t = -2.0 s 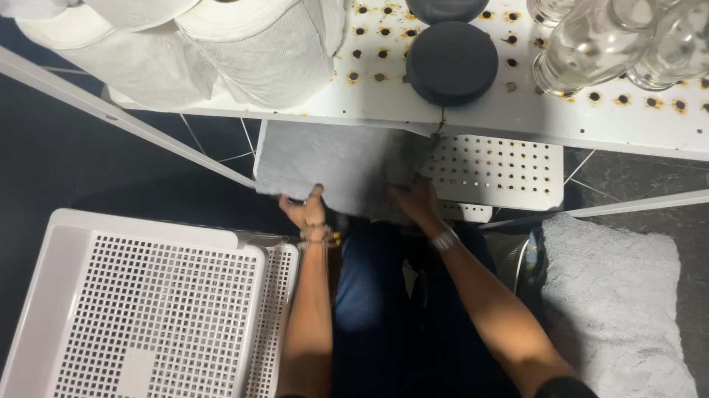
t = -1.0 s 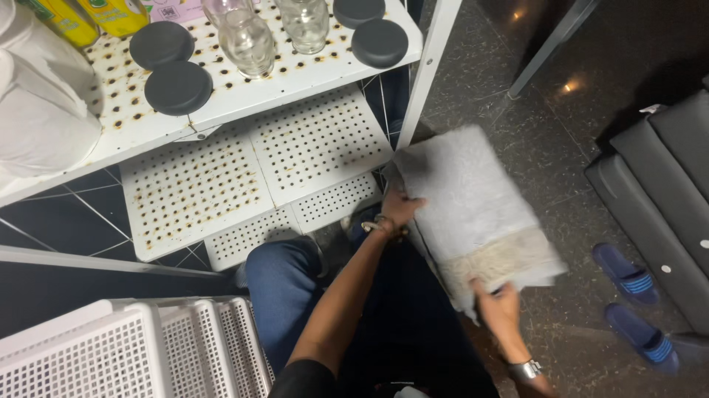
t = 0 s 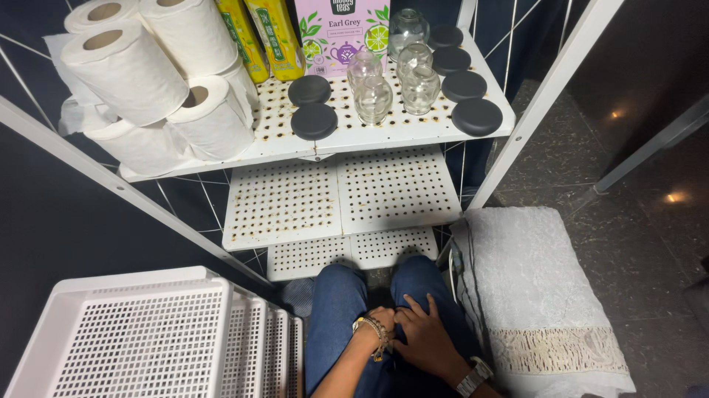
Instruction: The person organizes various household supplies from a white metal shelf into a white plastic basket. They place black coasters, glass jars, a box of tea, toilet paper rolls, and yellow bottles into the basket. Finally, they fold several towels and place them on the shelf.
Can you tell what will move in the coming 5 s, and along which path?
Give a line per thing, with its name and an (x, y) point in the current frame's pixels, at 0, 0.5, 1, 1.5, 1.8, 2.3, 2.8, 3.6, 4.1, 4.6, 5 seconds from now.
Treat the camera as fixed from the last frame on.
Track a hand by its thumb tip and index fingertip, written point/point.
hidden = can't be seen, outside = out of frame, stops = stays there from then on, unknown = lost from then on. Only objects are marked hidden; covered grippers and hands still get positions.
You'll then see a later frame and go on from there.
round black coaster: (476, 116) (476, 116) (475, 113) (470, 143) (421, 251) (265, 377) outside outside stops
left hand: (393, 337)/(394, 330) (394, 317)/(403, 307) (495, 140)/(462, 111) (458, 152)/(432, 143) (417, 261)/(406, 238) outside/(240, 379) outside outside (324, 369)/(327, 364) (332, 190)/(308, 167) (343, 134)/(295, 119)
right hand: (390, 346)/(392, 325) (410, 309)/(404, 291) (463, 142)/(491, 105) (460, 170)/(492, 142) (418, 288)/(443, 234) outside/(267, 351) outside outside unknown

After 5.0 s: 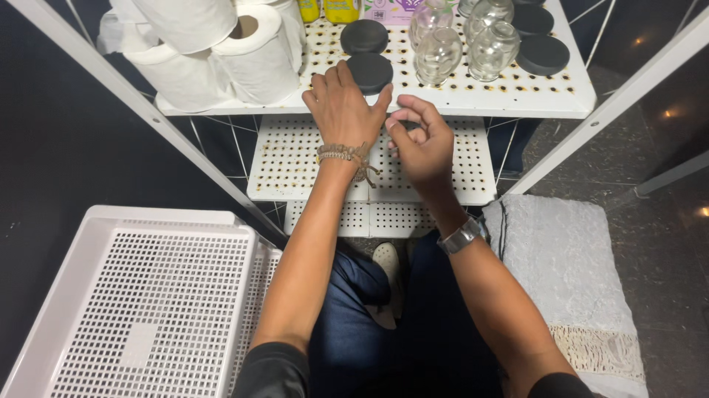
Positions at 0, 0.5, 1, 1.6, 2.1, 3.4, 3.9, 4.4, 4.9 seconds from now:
round black coaster: (369, 73) (325, 154) (152, 350) (78, 387) (70, 391) stops
round black coaster: (363, 38) (363, 38) hidden hidden hidden (367, 61) (217, 260) (113, 330) (102, 330)
left hand: (395, 92)/(344, 69) (353, 179)/(302, 151) (191, 357)/(140, 352) (121, 388)/(78, 397) (109, 388)/(62, 378) (393, 88)/(358, 72) (246, 278)/(191, 261) (144, 341)/(108, 345) (131, 338)/(91, 336)
right hand: (392, 126)/(398, 107) (338, 153)/(344, 134) (173, 361)/(169, 322) (109, 395)/(114, 359) (150, 347)/(145, 324) (391, 153)/(390, 135) (231, 271)/(230, 253) (133, 346)/(142, 320) (118, 340)/(125, 312)

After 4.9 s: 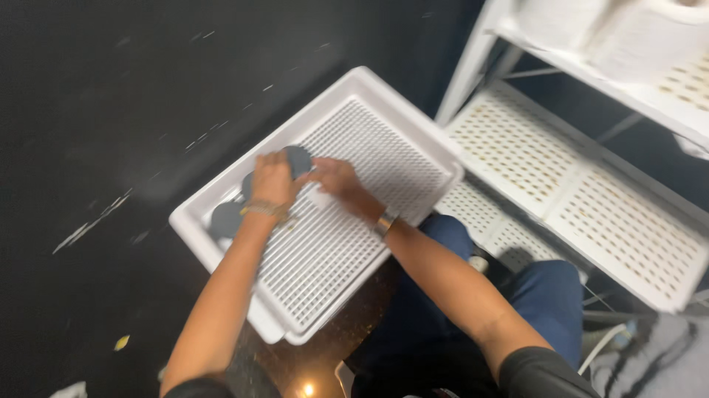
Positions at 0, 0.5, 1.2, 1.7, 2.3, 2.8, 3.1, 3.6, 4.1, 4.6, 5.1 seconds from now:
round black coaster: hidden hidden outside outside (516, 217) (346, 154) (330, 134) stops
left hand: (309, 182)/(286, 160) (471, 227)/(479, 203) outside outside (523, 233)/(525, 208) (351, 168)/(334, 140) (330, 161)/(320, 149) (595, 225)/(619, 229) outside outside outside
right hand: (309, 178)/(318, 161) (609, 284)/(617, 267) outside outside (527, 253)/(569, 210) (333, 176)/(355, 147) (333, 158)/(341, 144) (594, 236)/(598, 222) outside outside outside

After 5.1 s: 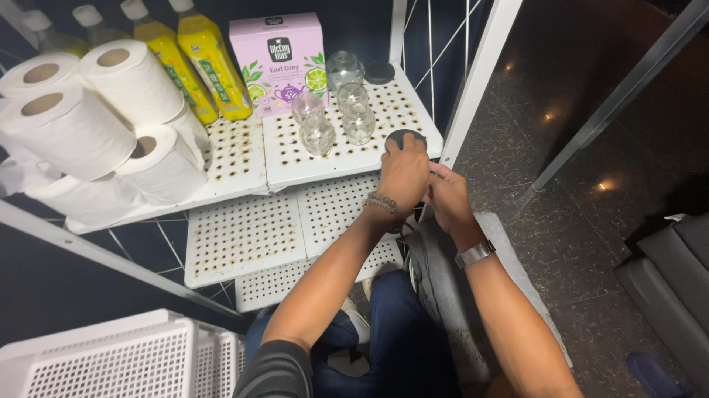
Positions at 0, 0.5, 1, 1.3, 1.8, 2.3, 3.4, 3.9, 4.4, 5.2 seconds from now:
round black coaster: (405, 144) (393, 178) (215, 291) (106, 354) (79, 373) (39, 392) hidden hidden (56, 378) (56, 378)
small clear glass jar: (359, 124) (359, 124) hidden hidden hidden hidden (366, 123) (372, 238) outside outside
left hand: (423, 170)/(417, 151) (394, 207)/(395, 195) (234, 325)/(190, 292) (122, 377)/(81, 359) (96, 391)/(52, 377) (112, 370)/(83, 363) (394, 144)/(355, 133) (374, 281)/(346, 233) outside outside
right hand: (425, 176)/(424, 164) (406, 184)/(401, 188) (220, 309)/(222, 292) (124, 386)/(136, 351) outside/(113, 370) (173, 356)/(168, 351) (364, 146)/(384, 106) (359, 258)/(386, 214) outside/(147, 379) outside

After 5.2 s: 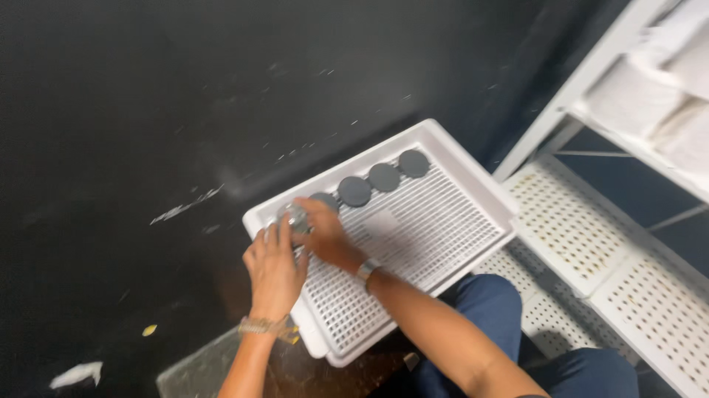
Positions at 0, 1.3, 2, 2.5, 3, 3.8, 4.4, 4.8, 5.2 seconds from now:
small clear glass jar: hidden outside (572, 214) (349, 195) (333, 200) stops
small clear glass jar: outside outside outside outside outside outside outside outside (606, 237)
left hand: (307, 258)/(289, 220) outside (574, 265)/(578, 198) (337, 237)/(343, 190) (340, 231)/(346, 184) outside outside outside (610, 256)/(613, 229)
right hand: (290, 243)/(297, 204) outside (558, 244)/(593, 199) (351, 222)/(358, 183) (348, 224)/(354, 185) outside outside outside (559, 260)/(599, 226)

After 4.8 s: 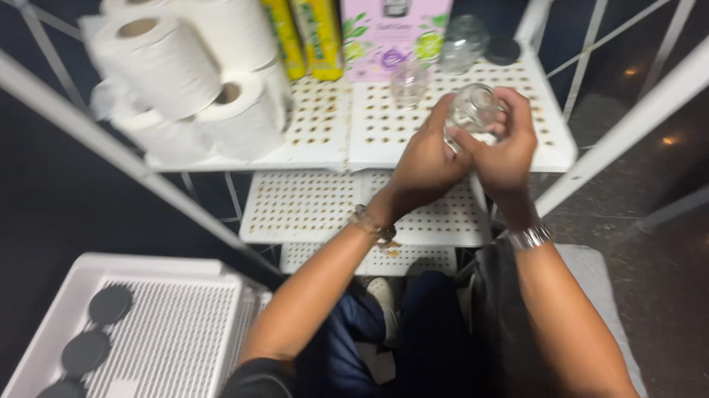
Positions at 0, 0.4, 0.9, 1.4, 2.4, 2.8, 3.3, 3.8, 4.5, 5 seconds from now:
small clear glass jar: (474, 113) (222, 299) outside outside stops
small clear glass jar: (409, 84) hidden hidden hidden (415, 88) (450, 99) (420, 125) (157, 294) (41, 358) outside
left hand: (471, 150)/(460, 95) (227, 319)/(227, 283) outside outside (447, 99)/(401, 49) (453, 117)/(439, 87) (401, 133)/(399, 125) (168, 308)/(155, 267) (81, 357)/(77, 348) (120, 347)/(117, 330)
right hand: (449, 134)/(496, 95) (238, 322)/(248, 261) outside/(57, 374) outside/(89, 365) (443, 118)/(467, 84) (431, 127)/(465, 90) (401, 157)/(437, 102) (200, 295)/(189, 239) (97, 357)/(81, 314) (193, 281)/(175, 237)

